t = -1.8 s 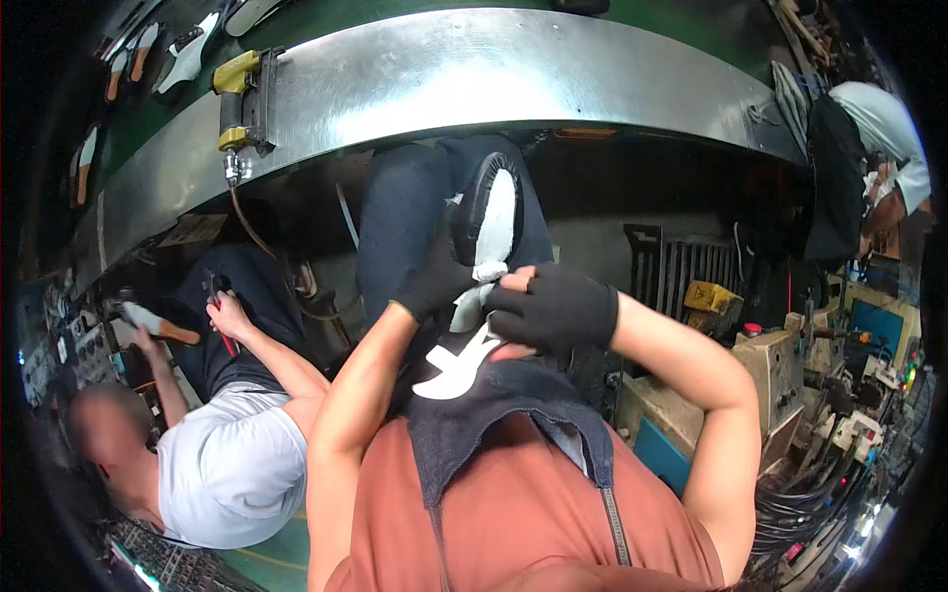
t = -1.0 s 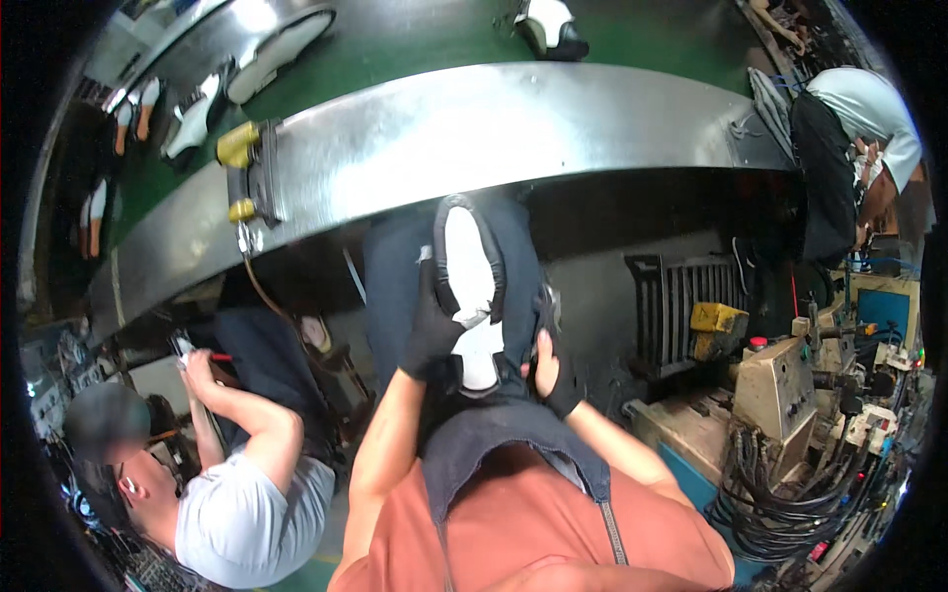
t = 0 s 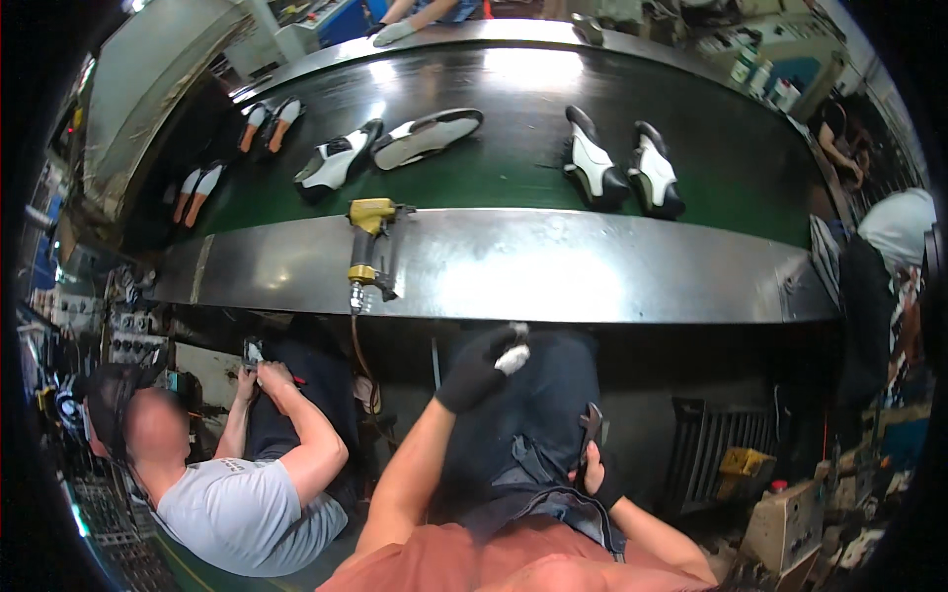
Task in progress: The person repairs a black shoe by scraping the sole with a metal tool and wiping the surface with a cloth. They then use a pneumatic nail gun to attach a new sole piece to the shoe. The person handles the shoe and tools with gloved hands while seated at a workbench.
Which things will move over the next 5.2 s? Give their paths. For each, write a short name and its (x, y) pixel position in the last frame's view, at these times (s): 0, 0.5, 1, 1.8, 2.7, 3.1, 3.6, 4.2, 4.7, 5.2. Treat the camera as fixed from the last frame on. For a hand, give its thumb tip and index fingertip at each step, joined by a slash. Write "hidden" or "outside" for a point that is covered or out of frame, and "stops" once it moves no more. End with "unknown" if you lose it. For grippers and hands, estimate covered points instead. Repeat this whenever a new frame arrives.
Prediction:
metal lasting pliers: (591, 435) (596, 439) (594, 430) (551, 442) (533, 405) (537, 422) (525, 407) (536, 401) hidden hidden
black and white shoe: (427, 138) (425, 137) (430, 133) (515, 415) (527, 404) (526, 409) (521, 404) (527, 400) (516, 472) (514, 476)
left hand: (523, 355)/(524, 333) (406, 138)/(379, 135) (434, 155)/(414, 151) (519, 344)/(534, 347) (514, 352)/(535, 356) (511, 356)/(535, 358) (514, 357)/(535, 360) (513, 355)/(536, 357) (504, 467)/(524, 441) (507, 461)/(524, 455)
right hand: (593, 442)/(571, 458) (580, 433)/(562, 445) (577, 428)/(560, 441) (555, 450)/(533, 450) (535, 429)/(530, 441) (556, 421)/(522, 440) (532, 429)/(518, 435) (537, 422)/(529, 437) (533, 535)/(531, 514) (537, 536)/(533, 513)

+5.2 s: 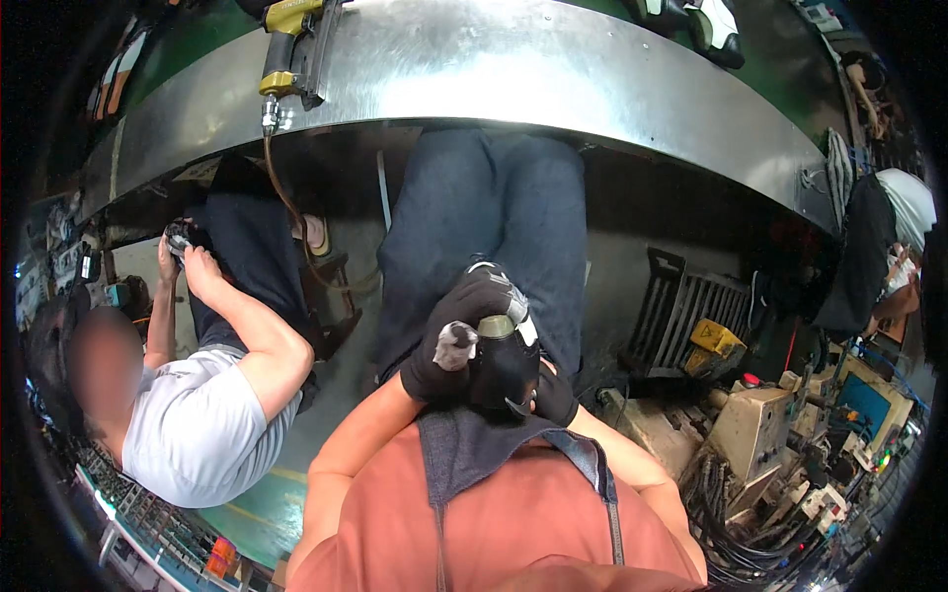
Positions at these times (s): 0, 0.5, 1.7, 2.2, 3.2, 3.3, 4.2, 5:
metal lasting pliers: hidden hidden (584, 278) (571, 260) (623, 322) (610, 310) (549, 261) (546, 250)
black and white shoe: (504, 352) (501, 352) (568, 247) (524, 256) (458, 340) (513, 275) (507, 216) (555, 235)
left hand: (494, 331)/(514, 317) (442, 281)/(492, 285) (543, 258)/(516, 206) (510, 244)/(480, 200) (467, 266)/(429, 199) (520, 244)/(490, 192) (474, 254)/(457, 223) (512, 234)/(529, 233)
right hand: (515, 402)/(511, 375) (511, 369)/(508, 345) (588, 286)/(600, 290) (596, 292)/(605, 285) (630, 336)/(611, 356) (621, 325)/(600, 347) (565, 274)/(581, 272) (558, 273)/(576, 262)

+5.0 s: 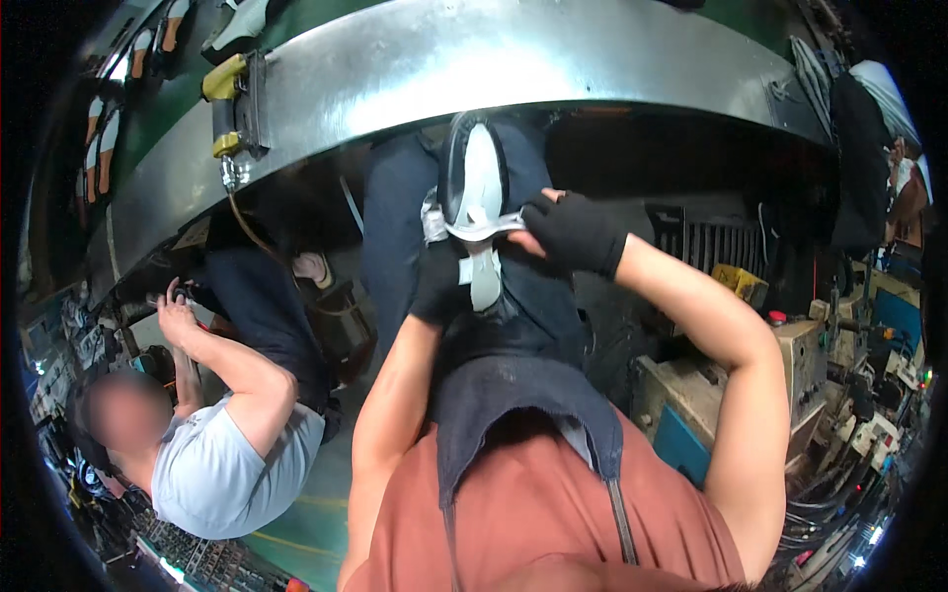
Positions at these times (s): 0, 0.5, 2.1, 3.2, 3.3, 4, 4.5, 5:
metal lasting pliers: (496, 226) (461, 314) (566, 264) (550, 252) (561, 263) (444, 253) (483, 249) (475, 232)
black and white shoe: (478, 207) (474, 213) outside stops
black and white shoe: (240, 25) (240, 25) (240, 25) outside outside (427, 224) (457, 239) (455, 230)
left hand: (463, 221)/(483, 215) (480, 264)/(449, 202) (320, 8)/outside outside (288, 37)/(292, 21) (371, 155)/(426, 159) (438, 176)/(447, 153) (418, 153)/(444, 143)
right hand: (513, 246)/(533, 230) (493, 297)/(500, 273) (571, 278)/(560, 301) (554, 279)/(543, 302) (560, 279)/(549, 301) (468, 277)/(440, 294) (511, 248)/(493, 302) (495, 239)/(464, 256)

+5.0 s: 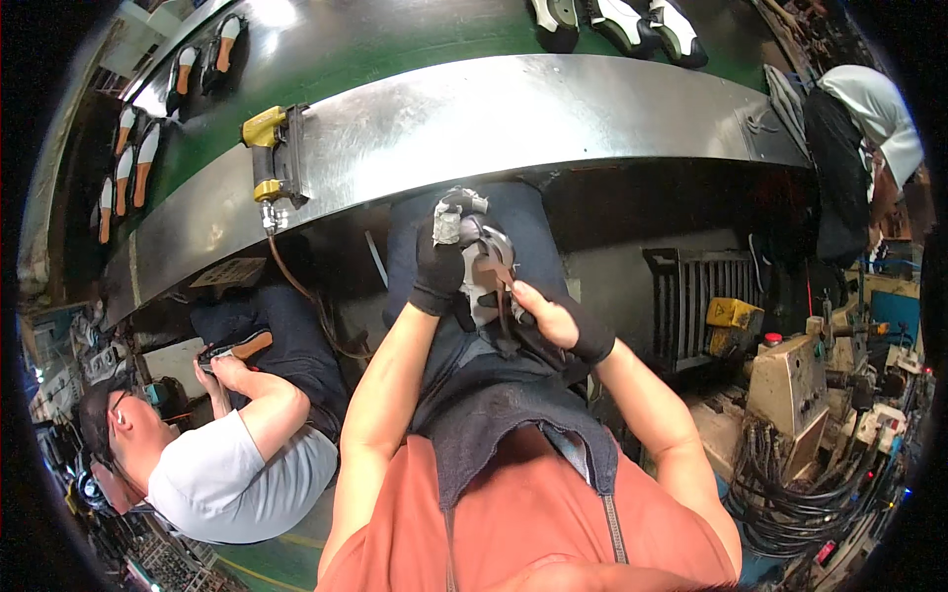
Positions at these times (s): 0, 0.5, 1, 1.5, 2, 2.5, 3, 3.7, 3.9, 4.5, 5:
metal lasting pliers: (498, 278) (487, 265) (494, 291) (501, 333) (512, 302) (524, 266) (521, 259) (528, 291) (523, 291) (532, 297) (543, 295)
black and white shoe: (484, 274) (480, 264) (486, 275) (479, 290) (470, 346) (488, 272) (496, 286) (502, 281) (498, 274) (504, 284) (505, 268)
left hand: (454, 210)/(474, 202) (454, 209)/(476, 207) (449, 216)/(477, 211) (430, 271)/(474, 250) (473, 336)/(497, 319) (457, 261)/(444, 245) (475, 247)/(457, 226) (490, 313)/(487, 278) (499, 271)/(468, 236) (507, 332)/(475, 293) (503, 312)/(477, 297)
right hand: (515, 283)/(488, 299) (490, 288)/(490, 294) (508, 281)/(493, 320) (500, 351)/(484, 328) (545, 411)/(533, 391) (531, 274)/(525, 306) (529, 240)/(514, 276) (536, 307)/(542, 303) (530, 299)/(533, 305) (547, 311)/(552, 306) (555, 315)/(569, 323)

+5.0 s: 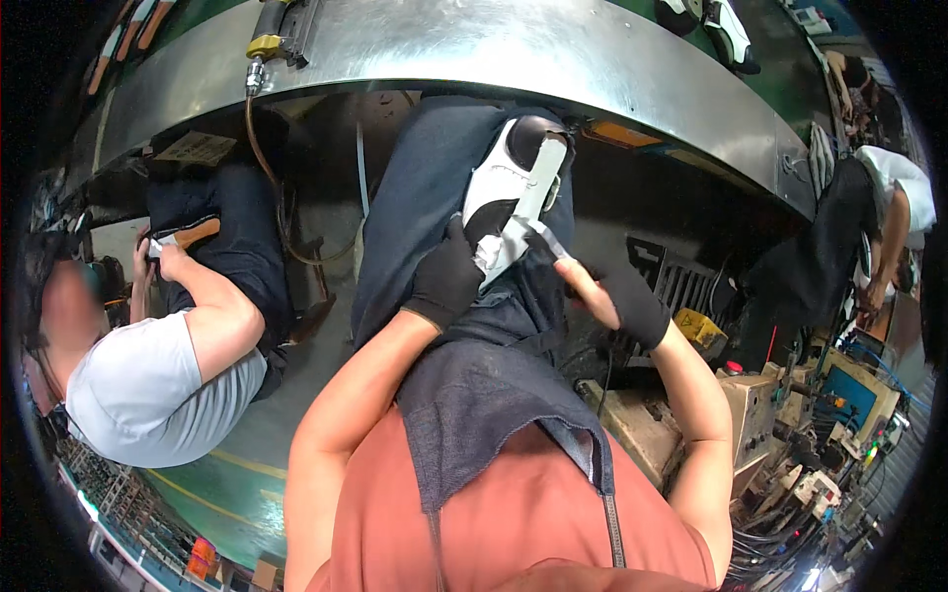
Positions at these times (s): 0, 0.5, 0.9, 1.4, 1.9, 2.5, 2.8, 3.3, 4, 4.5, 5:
metal lasting pliers: (548, 243) (516, 272) (531, 286) (518, 287) (567, 286) (527, 261) (504, 241) (485, 228) (510, 205) (545, 213) (576, 251)
black and white shoe: (511, 200) (511, 208) (513, 211) (519, 214) (448, 235) (520, 202) (501, 186) (471, 179) (490, 189) (489, 185) (490, 194)
left hand: (490, 249)/(463, 225) (494, 280)/(456, 219) (489, 286)/(447, 225) (488, 283)/(455, 223) (412, 288)/(395, 208) (504, 274)/(463, 210) (487, 250)/(459, 199) (455, 215)/(438, 180) (451, 157)/(481, 175) (483, 190)/(468, 159) (465, 183)/(480, 186)
right hand: (558, 269)/(566, 283) (519, 286)/(520, 294) (526, 311)/(518, 310) (526, 315)/(530, 324) (568, 311)/(561, 315) (546, 279)/(560, 275) (527, 252)/(551, 244) (517, 240)/(538, 224) (528, 230)/(542, 239) (565, 235)/(589, 235) (585, 273)/(585, 287)

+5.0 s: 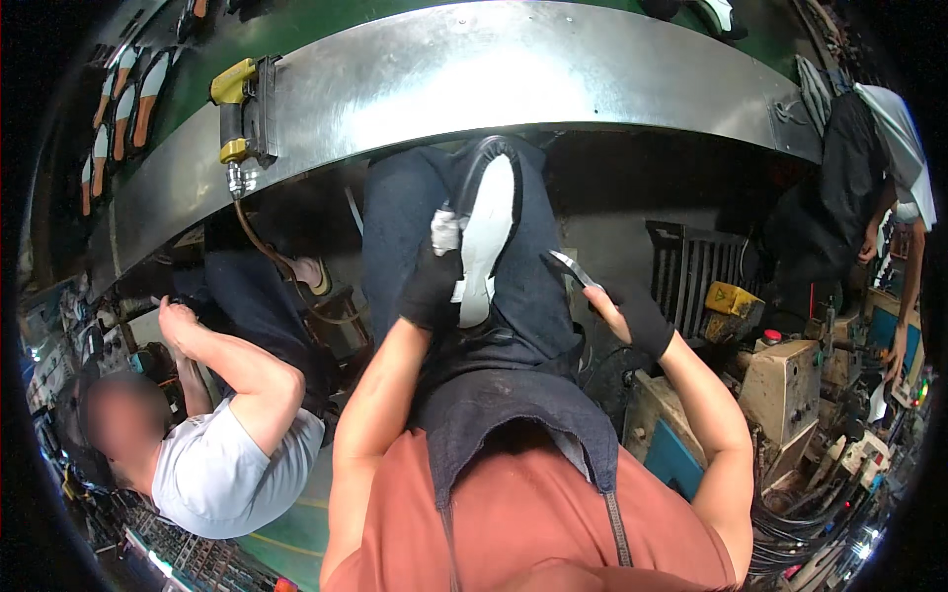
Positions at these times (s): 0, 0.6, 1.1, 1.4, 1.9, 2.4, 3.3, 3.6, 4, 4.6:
metal lasting pliers: (573, 271) (503, 250) (564, 273) (554, 268) (546, 260) (558, 256) (535, 227) (534, 208) (531, 198) (590, 265)
black and white shoe: (484, 231) (490, 234) (449, 237) (435, 151) outside outside stops
black shoe with white and orange sole: hidden hidden outside outside outside outside outside outside outside (424, 314)
left hand: (454, 231)/(471, 226) (497, 268)/(479, 221) (437, 247)/(450, 240) (411, 140)/(425, 132) outside (432, 231)/(445, 217) (362, 16)/(354, 2) outside outside (462, 341)/(455, 291)
right hand: (584, 292)/(590, 303) (519, 276)/(533, 269) (567, 284)/(545, 311) (558, 280)/(538, 291) (549, 275)/(533, 298) (564, 270)/(542, 296) (537, 227)/(537, 226) (527, 203)/(526, 217) (532, 199)/(525, 219) (599, 286)/(561, 297)

